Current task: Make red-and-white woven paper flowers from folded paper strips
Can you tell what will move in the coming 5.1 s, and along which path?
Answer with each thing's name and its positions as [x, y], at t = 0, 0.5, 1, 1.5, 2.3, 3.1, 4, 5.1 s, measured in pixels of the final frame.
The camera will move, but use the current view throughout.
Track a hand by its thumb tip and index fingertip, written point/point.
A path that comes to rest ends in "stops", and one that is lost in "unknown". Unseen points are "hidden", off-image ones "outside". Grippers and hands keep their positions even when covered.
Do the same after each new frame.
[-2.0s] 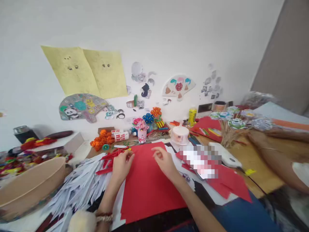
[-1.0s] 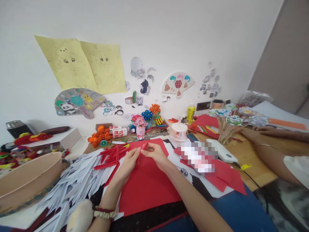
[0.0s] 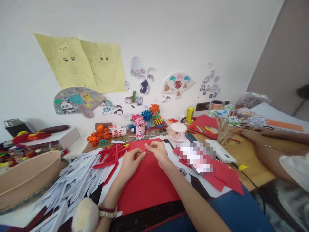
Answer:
folded red paper strip: [146, 153] [145, 153] [146, 151] [115, 154] hidden hidden hidden hidden
folded red paper strip: hidden hidden hidden hidden hidden hidden [119, 152] [125, 158]
left hand: [146, 153]/[144, 159] [150, 155]/[145, 163] [147, 154]/[145, 159] [113, 153]/[112, 158] [139, 157]/[137, 154] [103, 153]/[104, 154] [119, 148]/[123, 153] [129, 154]/[130, 159]
right hand: [144, 145]/[150, 150] [144, 145]/[149, 151] [149, 141]/[147, 147] [175, 156]/[169, 154] [156, 203]/[153, 183] [161, 207]/[157, 189] [122, 145]/[122, 146] [125, 153]/[124, 152]

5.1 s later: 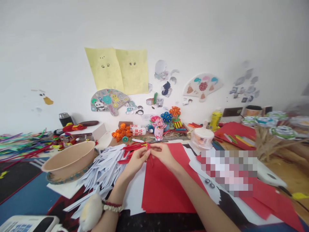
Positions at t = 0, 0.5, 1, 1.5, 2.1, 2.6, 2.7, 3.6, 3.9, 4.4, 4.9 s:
folded red paper strip: [149, 155] [144, 154] [141, 154] [144, 155] [145, 151] [144, 150] [146, 149] [143, 151] [141, 152] [144, 152] [146, 151]
folded white paper strip: hidden hidden hidden hidden hidden [124, 141] [134, 146] [142, 152] [139, 151] [144, 148] [147, 149]
left hand: [154, 151]/[154, 156] [146, 146]/[144, 149] [143, 145]/[142, 150] [142, 144]/[142, 149] [118, 150]/[120, 151] [122, 143]/[122, 144] [131, 141]/[131, 145] [141, 145]/[139, 149] [139, 145]/[136, 146] [144, 146]/[140, 145] [146, 146]/[147, 145]
right hand: [148, 150]/[147, 149] [144, 160]/[142, 156] [141, 157]/[140, 161] [145, 154]/[143, 163] [146, 154]/[142, 155] [143, 155]/[142, 154] [143, 155]/[143, 152] [145, 159]/[140, 149] [140, 163]/[139, 148] [143, 153]/[143, 160] [146, 150]/[145, 156]

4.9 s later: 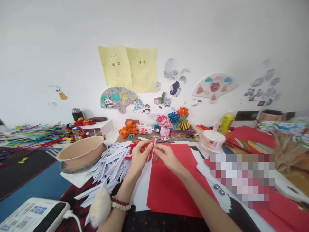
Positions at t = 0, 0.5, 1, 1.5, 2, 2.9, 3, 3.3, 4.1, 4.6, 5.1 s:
folded white paper strip: [154, 148] [154, 150] [155, 152] [154, 152] [154, 152] [154, 151] [154, 152] [154, 151] [153, 154] stops
folded white paper strip: hidden hidden hidden hidden [133, 142] [149, 152] [150, 153] [150, 152] [147, 153] stops
left hand: [153, 144]/[153, 143] [156, 146]/[156, 149] [123, 152]/[125, 155] [123, 148]/[123, 150] [136, 141]/[135, 143] [151, 144]/[149, 146] [151, 144]/[149, 146] [150, 144]/[148, 146] [155, 147]/[151, 147] [153, 146]/[151, 147] [154, 148]/[152, 148]
right hand: [153, 148]/[151, 154] [151, 155]/[151, 159] [150, 154]/[153, 158] [150, 156]/[153, 160] [150, 155]/[151, 159] [149, 155]/[150, 158] [149, 156]/[150, 158] [149, 155]/[150, 157] [150, 154]/[150, 157] [153, 150]/[152, 149] [153, 150]/[153, 150]

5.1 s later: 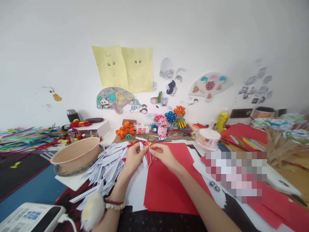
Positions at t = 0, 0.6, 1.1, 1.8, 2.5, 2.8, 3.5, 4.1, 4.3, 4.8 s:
folded white paper strip: [150, 156] [150, 156] [151, 157] [151, 158] [150, 159] [150, 160] [152, 160] [152, 155] [153, 157] [156, 163]
left hand: [151, 148]/[148, 149] [151, 149]/[147, 151] [152, 148]/[149, 153] [150, 146]/[146, 157] [149, 147]/[146, 157] [151, 147]/[147, 157] [150, 147]/[147, 157] [146, 144]/[144, 153] [147, 144]/[146, 152] [148, 145]/[145, 150]
right hand: [149, 150]/[149, 150] [150, 149]/[150, 151] [149, 151]/[151, 146] [148, 153]/[149, 148] [148, 154]/[149, 149] [148, 154]/[149, 149] [150, 154]/[150, 148] [151, 150]/[149, 144] [150, 152]/[148, 147] [150, 158]/[147, 149]

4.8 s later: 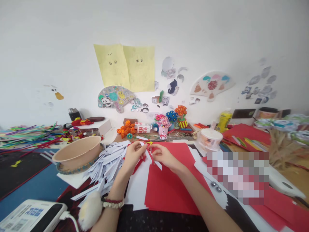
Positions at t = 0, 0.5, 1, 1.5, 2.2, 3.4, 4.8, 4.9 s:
folded red paper strip: [152, 156] [152, 153] [157, 151] [159, 154] [159, 152] [159, 153] [157, 149] [158, 150]
folded white paper strip: [157, 162] [157, 154] [167, 153] [167, 159] [168, 154] [169, 156] [163, 151] [162, 153]
folded white paper strip: [146, 153] [150, 152] [155, 150] [157, 151] [157, 153] [154, 161] [160, 162] [161, 163]
left hand: [150, 144]/[146, 149] [151, 145]/[149, 147] [157, 144]/[155, 146] [159, 146]/[156, 149] [157, 149]/[156, 152] [154, 150]/[153, 153] [157, 149]/[155, 153] [158, 151]/[156, 155]
right hand: [151, 157]/[149, 149] [159, 158]/[151, 152] [162, 155]/[159, 151] [164, 160]/[160, 160] [167, 152]/[164, 157] [167, 155]/[164, 158] [165, 150]/[163, 147] [164, 151]/[161, 152]

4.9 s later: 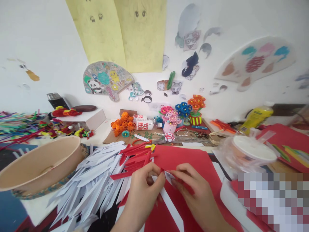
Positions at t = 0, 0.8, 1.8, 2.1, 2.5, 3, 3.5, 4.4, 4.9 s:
folded red paper strip: [164, 173] [168, 175] [169, 176] [169, 176] [170, 178] [170, 178] [170, 177] [171, 177] [173, 179]
folded white paper strip: [170, 179] [175, 178] [174, 179] [174, 179] [175, 180] [175, 179] stops
folded white paper strip: [168, 202] [172, 209] [167, 186] [169, 188] [170, 189] [169, 188] [168, 187] [167, 184] [168, 178]
left hand: [164, 175]/[161, 182] [173, 180]/[171, 177] [165, 180]/[168, 169] [168, 183]/[171, 174] [169, 182]/[174, 183] [168, 181]/[173, 182] [168, 181]/[172, 182] [163, 179]/[170, 168] [163, 180]/[174, 169]
right hand: [175, 177]/[168, 175] [173, 180]/[169, 183] [169, 184]/[170, 189] [168, 185]/[169, 189] [168, 185]/[167, 189] [170, 184]/[167, 188] stops

